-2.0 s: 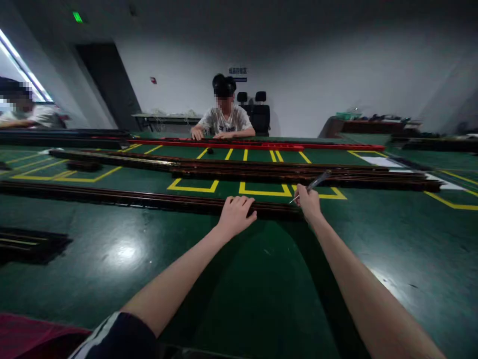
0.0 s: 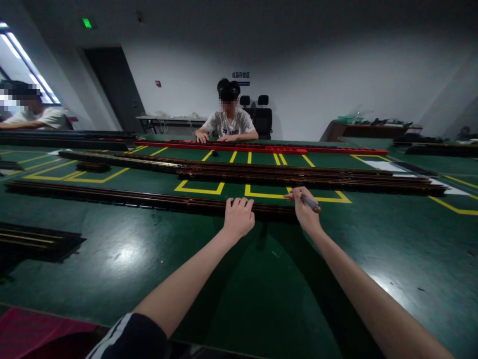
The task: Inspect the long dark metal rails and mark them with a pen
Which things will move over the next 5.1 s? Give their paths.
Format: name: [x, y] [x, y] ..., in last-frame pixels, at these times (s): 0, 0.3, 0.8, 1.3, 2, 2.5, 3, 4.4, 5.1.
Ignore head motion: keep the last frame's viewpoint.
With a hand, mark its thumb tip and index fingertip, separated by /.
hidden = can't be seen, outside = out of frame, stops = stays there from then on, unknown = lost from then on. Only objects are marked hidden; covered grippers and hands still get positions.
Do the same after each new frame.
gray marking pen: [307, 201] [278, 225] [273, 226] [277, 226] [273, 221] [276, 224] [275, 220] [274, 221] [274, 224]
long dark metal rail bundle: [159, 201] [159, 201] [162, 203] [173, 202] [176, 202] [188, 202] [194, 202] [215, 205] [229, 206]
right hand: [293, 188]/[290, 196] [269, 206]/[270, 210] [268, 212]/[270, 214] [281, 214]/[270, 211] [271, 210]/[273, 210] [274, 212]/[274, 212] [278, 212]/[275, 210] [272, 212]/[273, 210] [270, 213]/[273, 211]

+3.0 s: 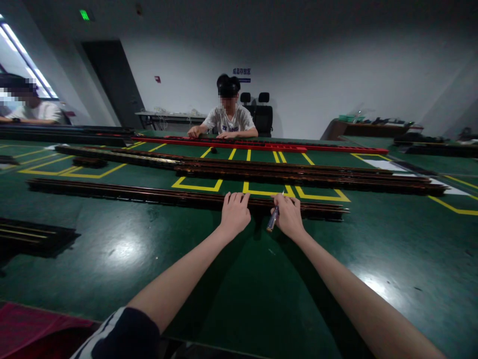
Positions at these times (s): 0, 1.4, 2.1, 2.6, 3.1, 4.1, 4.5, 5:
long dark metal rail bundle: [191, 198] [212, 202] [227, 203] [239, 205] [244, 205] [259, 207] [272, 208] [272, 208]

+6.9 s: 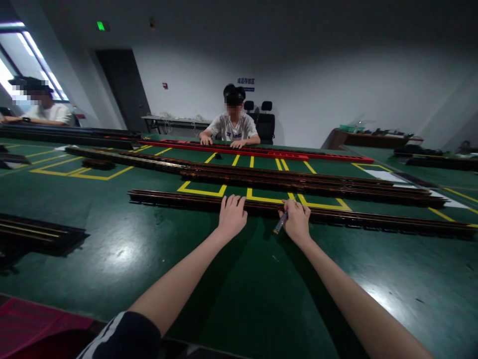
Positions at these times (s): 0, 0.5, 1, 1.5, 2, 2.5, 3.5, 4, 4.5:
gray marking pen: [281, 221] [284, 218] [291, 212] [299, 207] [300, 204] [298, 208] [266, 246] [265, 246] [271, 245]
long dark metal rail bundle: [300, 212] [295, 208] [296, 200] [305, 191] [300, 187] [303, 189] [316, 198] stops
shorter dark gold-edged rail bundle: [39, 230] [39, 230] [39, 230] [39, 230] [39, 230] [39, 230] [7, 224] [97, 217] [157, 217]
left hand: [243, 208]/[246, 198] [219, 201]/[216, 193] [229, 196]/[224, 189] [238, 190]/[236, 179] [239, 188]/[238, 177] [236, 191]/[234, 177] [90, 228]/[85, 234] [209, 225]/[205, 218] [222, 218]/[220, 217]
right hand: [282, 212]/[283, 211] [286, 208]/[286, 208] [291, 202]/[293, 202] [297, 195]/[302, 198] [296, 191]/[302, 196] [295, 197]/[302, 190] [260, 233]/[260, 234] [260, 233]/[259, 234] [261, 229]/[263, 230]

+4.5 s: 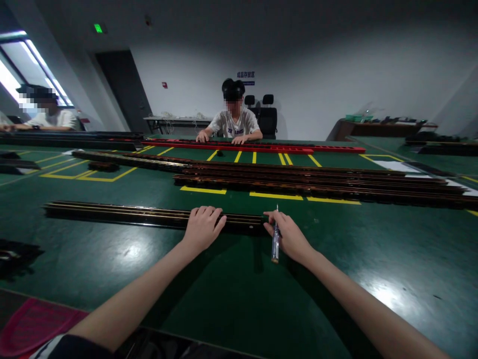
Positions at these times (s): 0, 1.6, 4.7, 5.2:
gray marking pen: [276, 240] [291, 221] [294, 219] [295, 218]
shorter dark gold-edged rail bundle: [161, 216] [243, 211] [277, 213] [276, 214]
left hand: [225, 215]/[224, 214] [252, 200]/[248, 209] unknown
right hand: [266, 224]/[268, 226] [293, 207]/[292, 210] [298, 208]/[295, 211] [298, 209]/[296, 210]

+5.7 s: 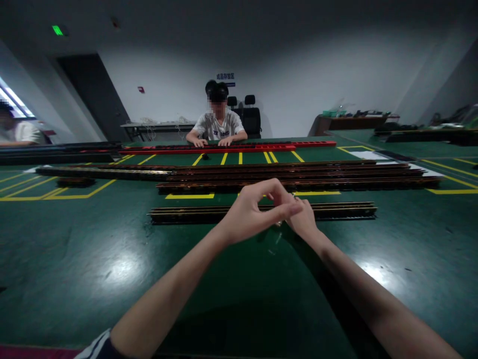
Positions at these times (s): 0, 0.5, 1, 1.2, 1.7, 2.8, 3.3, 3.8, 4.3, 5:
gray marking pen: [285, 214] [287, 213] [312, 209] [310, 209] [267, 220] [275, 207] [240, 191] [237, 194] [235, 196] [235, 197]
shorter dark gold-edged rail bundle: [265, 212] [270, 212] [295, 210] [296, 209] [311, 207] [312, 205] [306, 204] stops
left hand: [299, 201]/[282, 214] [233, 201]/[232, 206] [231, 210]/[225, 203] [231, 210]/[226, 203] [249, 208]/[240, 201] [211, 196]/[216, 206] stops
right hand: [282, 203]/[283, 206] [285, 203]/[287, 206] [311, 202]/[311, 202] [312, 203]/[311, 201] [262, 207]/[265, 208] [263, 196]/[264, 196] [221, 187]/[223, 195] [218, 195]/[225, 202] [216, 199]/[222, 202] [215, 201]/[219, 204]

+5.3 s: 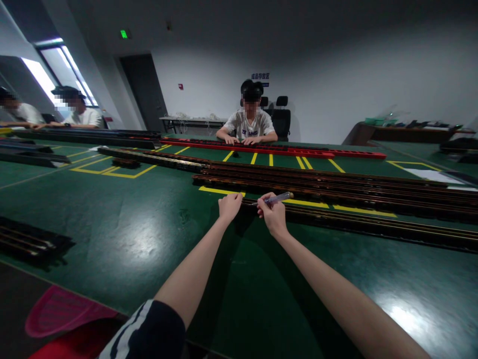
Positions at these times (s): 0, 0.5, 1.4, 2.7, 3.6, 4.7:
gray marking pen: [276, 198] [275, 195] [277, 193] [289, 198] [291, 198] [293, 197]
right hand: [256, 197]/[260, 202] [255, 197]/[258, 202] [259, 196]/[260, 202] [270, 199]/[270, 204] [269, 201]/[271, 207] [273, 199]/[274, 205]

